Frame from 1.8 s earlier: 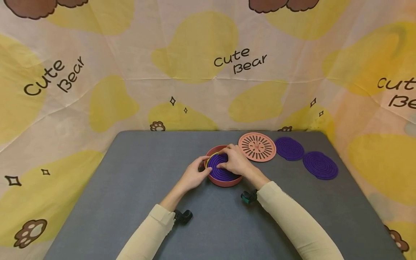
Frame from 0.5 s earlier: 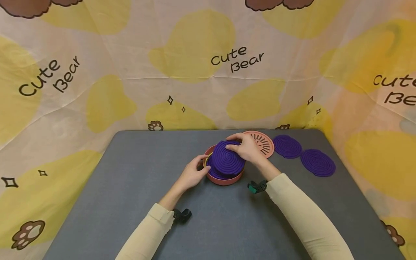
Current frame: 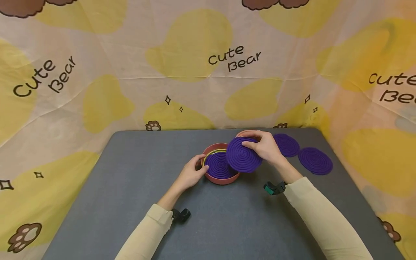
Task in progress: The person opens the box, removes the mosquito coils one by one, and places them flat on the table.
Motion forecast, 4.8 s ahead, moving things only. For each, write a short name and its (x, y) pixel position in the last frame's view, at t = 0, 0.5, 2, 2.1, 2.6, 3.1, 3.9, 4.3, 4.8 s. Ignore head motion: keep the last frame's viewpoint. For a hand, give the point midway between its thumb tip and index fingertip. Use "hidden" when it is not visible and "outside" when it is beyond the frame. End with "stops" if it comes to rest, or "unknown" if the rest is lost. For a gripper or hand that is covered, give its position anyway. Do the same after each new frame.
purple spiral mosquito coil: (244, 155) (268, 159) (290, 170) stops
left hand: (205, 162) (205, 161) (205, 161) (205, 161) (205, 161) (205, 161) (205, 161) (204, 159) (205, 151)
right hand: (239, 139) (266, 144) (288, 160) (288, 160) (287, 160) (287, 160) (261, 155) (245, 156) (238, 158)

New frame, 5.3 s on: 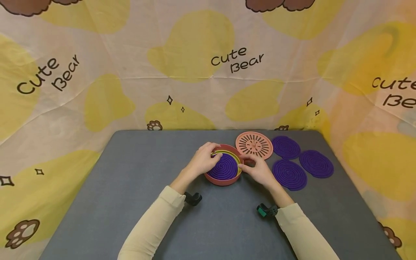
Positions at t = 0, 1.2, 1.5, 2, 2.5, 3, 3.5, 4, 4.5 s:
purple spiral mosquito coil: (222, 167) (223, 167) (222, 166) (222, 164) (222, 164) (220, 161) (208, 153) (184, 149) (160, 151)
left hand: (219, 151) (226, 159) (226, 159) (228, 156) (226, 153) (223, 149) (207, 139) (181, 136) (154, 140)

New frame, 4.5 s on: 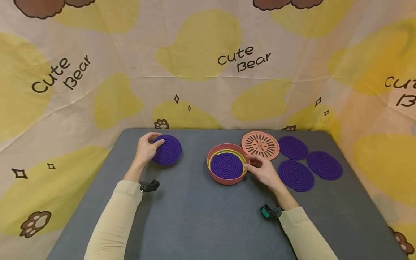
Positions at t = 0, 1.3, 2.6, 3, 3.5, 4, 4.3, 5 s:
purple spiral mosquito coil: (166, 149) (160, 157) stops
left hand: (160, 138) (154, 145) (200, 141) (216, 144) (231, 151) (234, 154) (233, 157) (234, 157)

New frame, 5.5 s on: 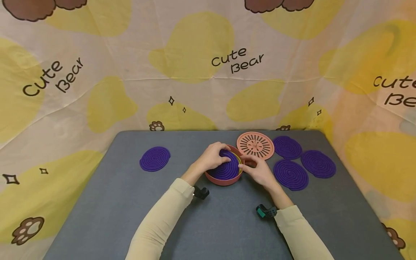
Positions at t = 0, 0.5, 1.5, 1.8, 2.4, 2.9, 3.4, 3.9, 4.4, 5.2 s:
purple spiral mosquito coil: (223, 165) (222, 164) (203, 149) (190, 147) (187, 156) stops
left hand: (228, 155) (227, 152) (201, 133) (186, 132) (182, 144) (184, 146) (189, 143) (208, 143) (224, 150) (229, 159)

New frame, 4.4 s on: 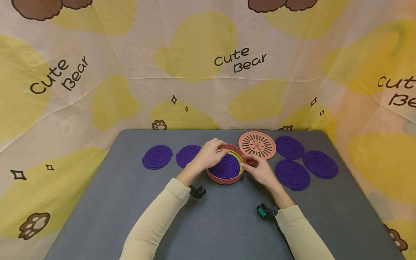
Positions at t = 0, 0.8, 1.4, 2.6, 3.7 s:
purple spiral mosquito coil: (224, 166) (224, 167) (224, 165) (221, 156) (175, 158)
left hand: (226, 149) (230, 158) (232, 159) (221, 142) (174, 144)

